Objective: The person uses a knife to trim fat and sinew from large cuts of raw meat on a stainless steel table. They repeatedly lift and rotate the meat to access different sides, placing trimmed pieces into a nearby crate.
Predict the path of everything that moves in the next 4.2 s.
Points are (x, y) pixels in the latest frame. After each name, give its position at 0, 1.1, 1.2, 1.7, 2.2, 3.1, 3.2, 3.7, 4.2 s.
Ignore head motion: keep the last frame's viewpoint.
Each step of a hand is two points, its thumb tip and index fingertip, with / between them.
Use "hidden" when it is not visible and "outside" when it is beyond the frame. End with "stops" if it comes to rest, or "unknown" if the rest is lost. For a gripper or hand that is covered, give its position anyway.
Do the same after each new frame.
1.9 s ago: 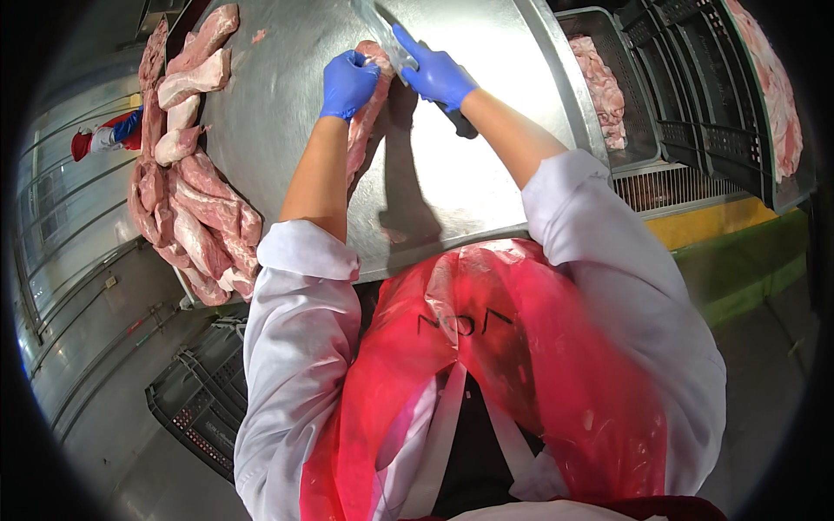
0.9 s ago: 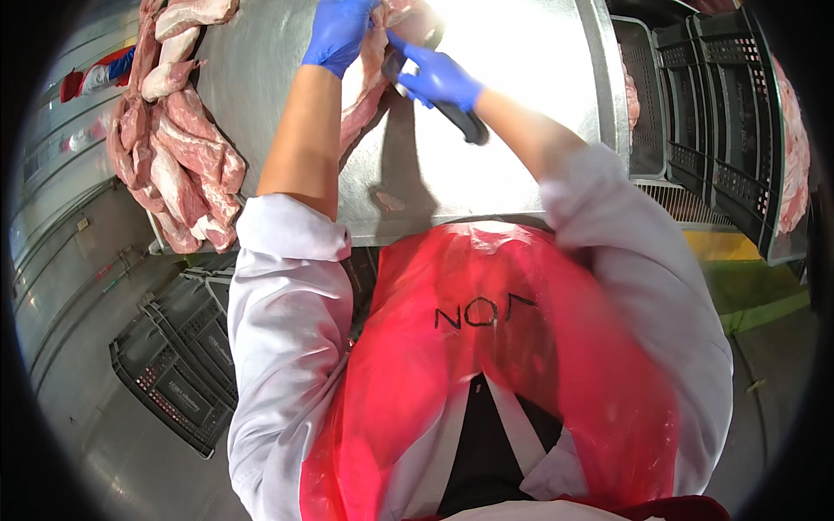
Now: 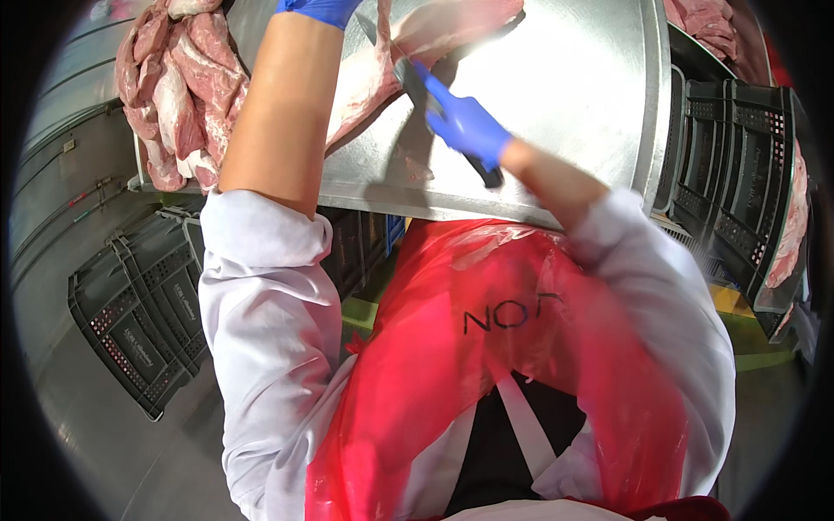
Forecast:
black-handled butcher knife: (424, 98) (356, 112) (369, 148) (325, 116) (293, 93) (400, 137) (442, 130) (465, 18) (457, 10)
long raw pork loin: (397, 55) (306, 100) (295, 102) (323, 66) (328, 59) (318, 74) (318, 74) (373, 42) (366, 46)
long thin strip of fatty trim: (383, 26) (279, 93) (262, 100) (256, 78) (242, 69) outside hidden hidden hidden
left hand: outside outside (189, 13)/(193, 3) (187, 115)/(182, 105) (175, 120)/(166, 110) unknown
right hand: (436, 117)/(424, 67) (368, 133)/(356, 91) (367, 146)/(357, 104) (328, 129)/(325, 86) (298, 121)/(299, 82) (403, 153)/(395, 102) (443, 145)/(442, 93) (458, 37)/outside (447, 29)/outside

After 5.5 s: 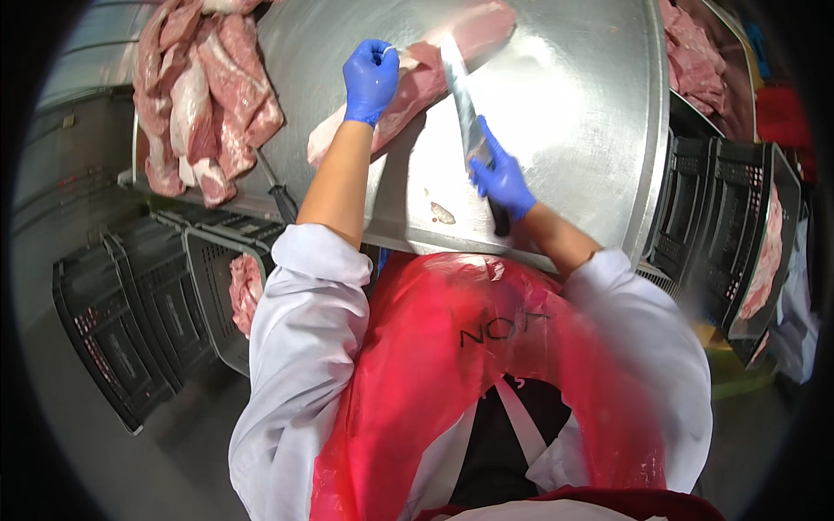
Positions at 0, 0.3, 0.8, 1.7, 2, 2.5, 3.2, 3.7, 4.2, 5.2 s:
black-handled butcher knife: (472, 137) (460, 85) (481, 73) (511, 12) (522, 42) (520, 84) (610, 134) (527, 140) (496, 154) (453, 201)
long raw pork loin: (414, 81) (413, 78) (425, 75) (410, 82) (410, 82) (426, 82) (443, 107) (458, 112) (453, 110) (416, 113)
wide strip of fat and sinew: hidden hidden hidden hidden hidden hidden hidden hidden (487, 64) (383, 58)
left hand: (394, 50)/(391, 52) (394, 46)/(391, 48) (428, 67)/(429, 61) (217, 285)/(199, 274) (389, 114)/(355, 80) (434, 108)/(423, 62) (528, 82)/(511, 74) (517, 60)/(511, 64) (507, 36)/(503, 38) outside
right hand: (473, 163)/(483, 120) (458, 106)/(468, 66) (479, 83)/(485, 43) (511, 21)/outside (531, 48)/(519, 14) (521, 83)/(519, 49) (602, 140)/(624, 111) (526, 151)/(532, 108) (493, 147)/(502, 102) (459, 211)/(466, 163)

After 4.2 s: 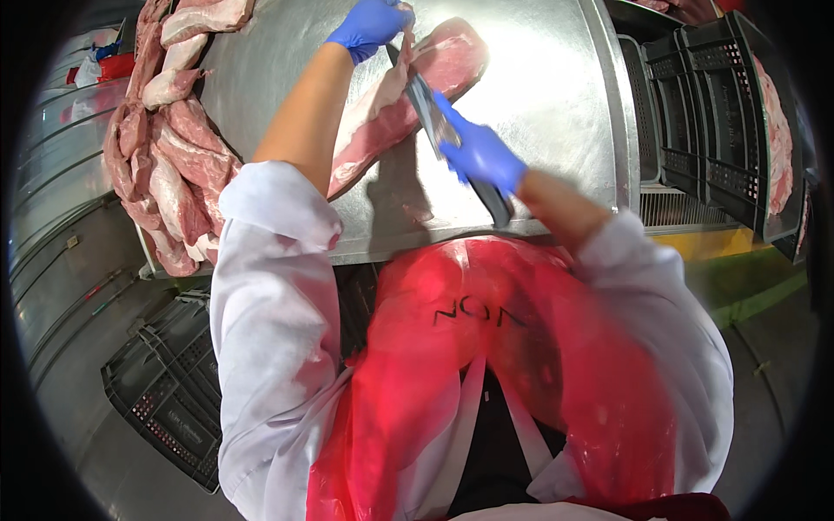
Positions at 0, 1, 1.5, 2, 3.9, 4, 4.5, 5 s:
black-handled butcher knife: (446, 137) (417, 199) (372, 126) (377, 176) (376, 164) (509, 140) (535, 153) (509, 121)
long raw pork loin: (391, 111) (351, 131) (345, 134) (327, 146) (360, 112) stops
wide strip of fat and sinew: (405, 52) (305, 92) (336, 108) (306, 135) (159, 192) (223, 176) (462, 140) (484, 141)
left hand: (410, 18)/(410, 20) (231, 44)/(238, 41) (318, 111)/(321, 91) (295, 103)/(297, 89) (70, 199)/(54, 170) (165, 183)/(147, 157) (468, 128)/(461, 118) (480, 152)/(476, 147)
right hand: (438, 132)/(433, 83) (427, 207)/(415, 158) (373, 134)/(364, 94) (365, 172)/(354, 133) (383, 188)/(378, 152) (496, 152)/(501, 119) (550, 178)/(543, 147) (527, 141)/(511, 113)

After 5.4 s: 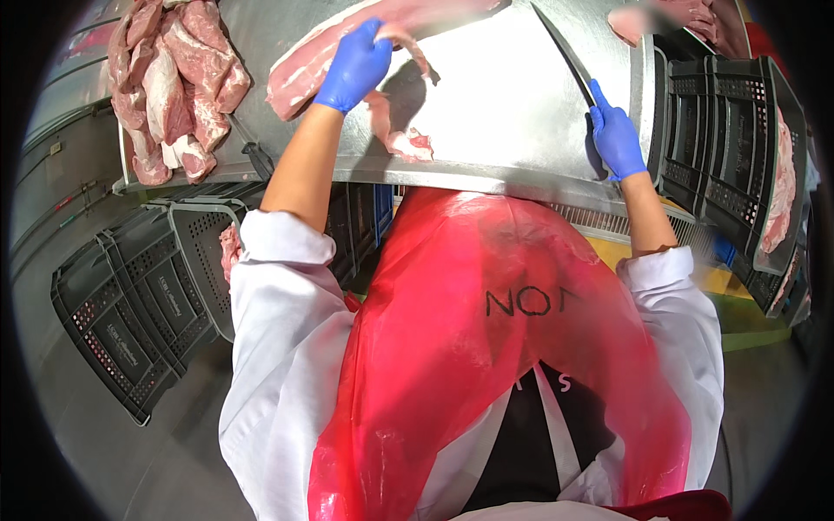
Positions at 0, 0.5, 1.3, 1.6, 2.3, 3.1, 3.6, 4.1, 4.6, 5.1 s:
black-handled butcher knife: (586, 91) (602, 103) (493, 68) (569, 116) (665, 229) (617, 79) (422, 2) (420, 3) (472, 20) (557, 1)
long raw pork loin: (378, 23) (378, 23) (378, 23) (378, 23) (378, 23) (378, 23) (378, 23) (346, 16) outside outside
wide strip of fat and sinew: (380, 85) (419, 74) (409, 134) (454, 32) (701, 84) hidden hidden hidden hidden hidden
tiny red meat scrap: hidden hidden (505, 66) (505, 66) (505, 66) (386, 80) hidden hidden hidden hidden
left hand: (386, 39)/(384, 26) (374, 132)/(367, 89) (501, 123)/(494, 120) (454, 47)/(466, 26) (687, 13)/(680, 9) (395, 79)/(384, 81) (197, 220)/(183, 218) (336, 41)/(322, 33) (388, 19)/(379, 8) (396, 8)/outside
right hand: (595, 110)/(594, 82) (608, 129)/(609, 98) (506, 90)/(496, 63) (582, 140)/(571, 120) (661, 250)/(646, 233) (619, 109)/(608, 100) (420, 16)/(423, 17) outside (461, 23)/outside (546, 13)/outside

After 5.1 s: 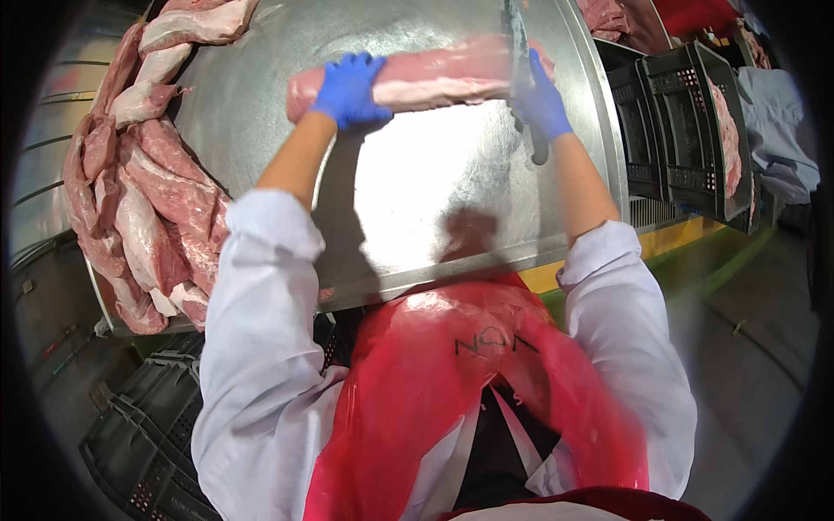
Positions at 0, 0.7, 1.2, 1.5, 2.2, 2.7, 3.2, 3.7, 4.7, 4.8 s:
black-handled butcher knife: (524, 72) (519, 113) (555, 175) (552, 122) (490, 130) (491, 153) (483, 21) (542, 136) (522, 132) (565, 158)
long raw pork loin: (424, 78) (447, 136) (442, 147) (463, 132) (459, 141) (450, 155) (435, 144) (414, 167) (427, 179) (433, 178)
small pink meat sliver: hidden hidden hidden hidden (442, 84) (251, 283) hidden hidden hidden hidden
left hand: (383, 112)/(383, 58) (425, 190)/(396, 157) (426, 203)/(397, 168) (461, 94)/(442, 89) (446, 85)/(441, 89) (229, 303)/(221, 289) (344, 326)/(335, 328) (418, 117)/(341, 113) (441, 196)/(411, 153) (447, 169)/(414, 144)
right hand: (519, 86)/(534, 55) (518, 122)/(509, 82) (556, 185)/(539, 142) (550, 130)/(553, 89) (500, 136)/(472, 108) (490, 149)/(470, 110) (483, 35)/(475, 1) (543, 155)/(546, 114) (518, 134)/(497, 95) (572, 164)/(552, 121)

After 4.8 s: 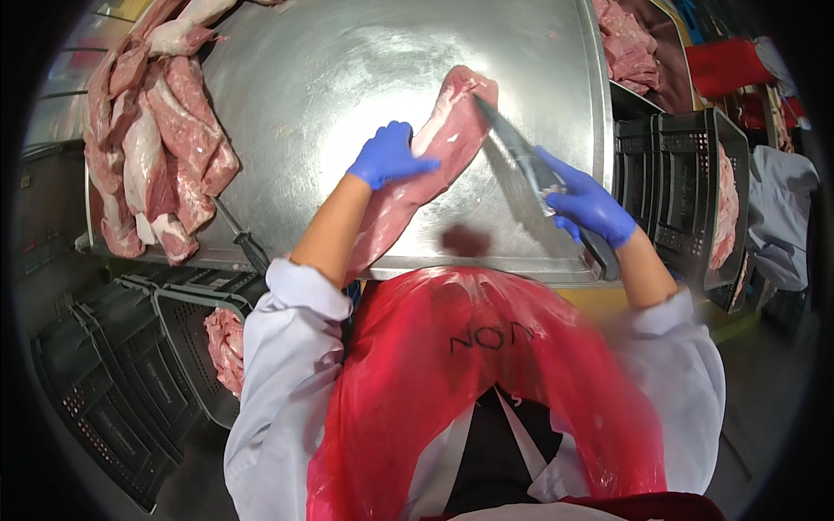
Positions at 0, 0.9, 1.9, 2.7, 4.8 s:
black-handled butcher knife: (545, 185) (504, 102) (484, 138) (460, 168) (365, 230)
long raw pork loin: (417, 176) (431, 157) (415, 167) (407, 174) (385, 150)
long pink and white sinew strip: hidden hidden (481, 78) (431, 106) hidden
left hand: (431, 170)/(408, 139) (474, 90)/(466, 95) (481, 77)/(473, 80) (456, 38)/(448, 43) unknown
right hand: (549, 193)/(542, 147) (499, 97)/(515, 76) (487, 148)/(479, 108) (471, 179)/(451, 136) (384, 249)/(361, 214)

